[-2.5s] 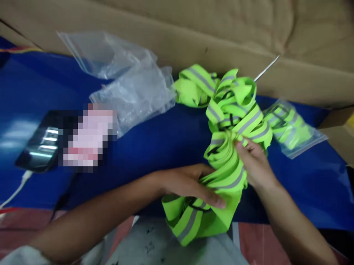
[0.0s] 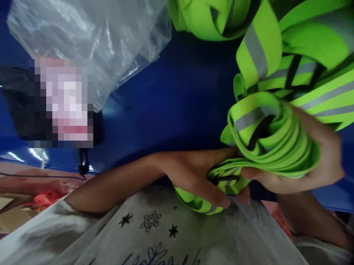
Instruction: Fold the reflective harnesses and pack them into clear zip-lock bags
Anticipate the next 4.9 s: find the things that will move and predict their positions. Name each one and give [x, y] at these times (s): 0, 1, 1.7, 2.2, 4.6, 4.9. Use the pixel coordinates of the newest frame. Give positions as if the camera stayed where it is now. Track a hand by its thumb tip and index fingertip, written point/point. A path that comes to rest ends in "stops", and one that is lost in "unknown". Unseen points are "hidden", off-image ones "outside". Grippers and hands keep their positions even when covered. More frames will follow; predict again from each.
neon green reflective harness: [254, 151] [242, 167] [241, 192] [232, 202] [244, 173] [237, 173]
left hand: [232, 226]/[250, 196] [247, 211]/[238, 191] [245, 217]/[240, 196] [210, 221]/[215, 189] [214, 162]/[245, 162] [227, 184]/[246, 153]

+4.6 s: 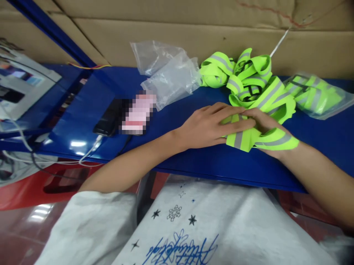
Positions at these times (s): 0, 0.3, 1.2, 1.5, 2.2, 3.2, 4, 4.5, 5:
neon green reflective harness: [252, 132] [245, 123] [233, 132] [227, 129] [252, 117] [246, 141] [239, 135] [236, 137] [233, 133]
clear zip-lock bag: [173, 79] [173, 79] [173, 79] [171, 79] [208, 119] [195, 128] stops
left hand: [229, 134]/[248, 125] [241, 129]/[244, 113] [231, 143]/[234, 95] [157, 105]/[168, 101] [214, 144]/[230, 100] [228, 163]/[238, 112] [229, 157]/[242, 106] [225, 159]/[245, 103] [228, 160]/[241, 104]

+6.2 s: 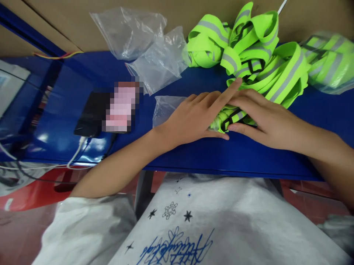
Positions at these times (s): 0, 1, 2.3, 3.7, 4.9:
neon green reflective harness: [228, 119] [228, 117] [216, 109] [205, 107] [202, 115]
clear zip-lock bag: [177, 114] [180, 106] [174, 98] [190, 105] [206, 109]
left hand: [227, 137]/[238, 83] [235, 144]/[247, 79] [223, 124]/[227, 84] [238, 123]/[247, 85] [221, 70]/[211, 89]
right hand: [232, 129]/[220, 104] [222, 120]/[226, 106] [221, 119]/[209, 115] [233, 110]/[231, 114] [243, 98]/[248, 108]

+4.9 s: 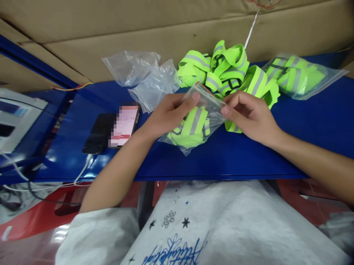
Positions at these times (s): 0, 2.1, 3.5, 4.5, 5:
neon green reflective harness: [191, 127] [197, 136] [198, 158] [200, 157] [199, 151]
clear zip-lock bag: [194, 121] [202, 129] [206, 153] [207, 152] [204, 147]
left hand: [200, 92]/[197, 105] [197, 89]/[196, 103] [227, 124]/[219, 130] [225, 126]/[218, 128] [218, 120]/[211, 122]
right hand: [221, 111]/[229, 118] [232, 124]/[244, 128] [223, 135]/[228, 131] [222, 134]/[227, 135] [220, 137]/[229, 134]

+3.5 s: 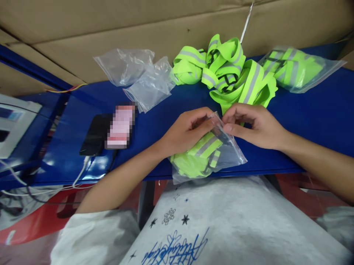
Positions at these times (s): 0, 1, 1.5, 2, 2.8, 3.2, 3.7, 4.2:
clear zip-lock bag: [204, 151] [205, 150] [202, 145] [199, 147] [198, 150] [197, 146] [198, 149] [204, 145]
left hand: [224, 120]/[217, 127] [222, 123]/[215, 125] [215, 117]/[208, 120] [216, 121]/[209, 122] [216, 131]/[210, 129] [212, 123]/[206, 123] [215, 127]/[211, 125] [220, 120]/[218, 124]
right hand: [220, 132]/[226, 128] [219, 131]/[225, 132] [218, 134]/[226, 130] [216, 134]/[221, 132] [217, 137]/[221, 135] [218, 132]/[225, 131] [220, 132]/[225, 133] [223, 129]/[229, 131]

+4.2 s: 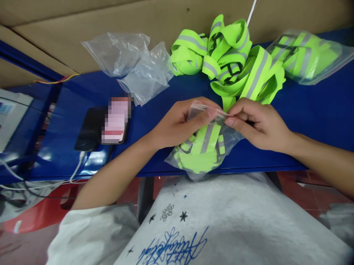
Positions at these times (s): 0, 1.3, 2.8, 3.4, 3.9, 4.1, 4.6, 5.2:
neon green reflective harness: [200, 149] hidden [336, 44] stops
clear zip-lock bag: [204, 141] hidden [335, 39] stops
neon green reflective harness: [256, 77] [256, 77] [275, 106] [255, 123] [220, 85] [200, 78] [192, 79] [185, 84]
left hand: [222, 114]/[220, 118] [218, 138]/[220, 128] [225, 148]/[228, 111] [229, 151]/[235, 130] [169, 59]/[175, 65] [137, 50]/[160, 42] [160, 66]/[150, 84] [207, 116]/[213, 107]

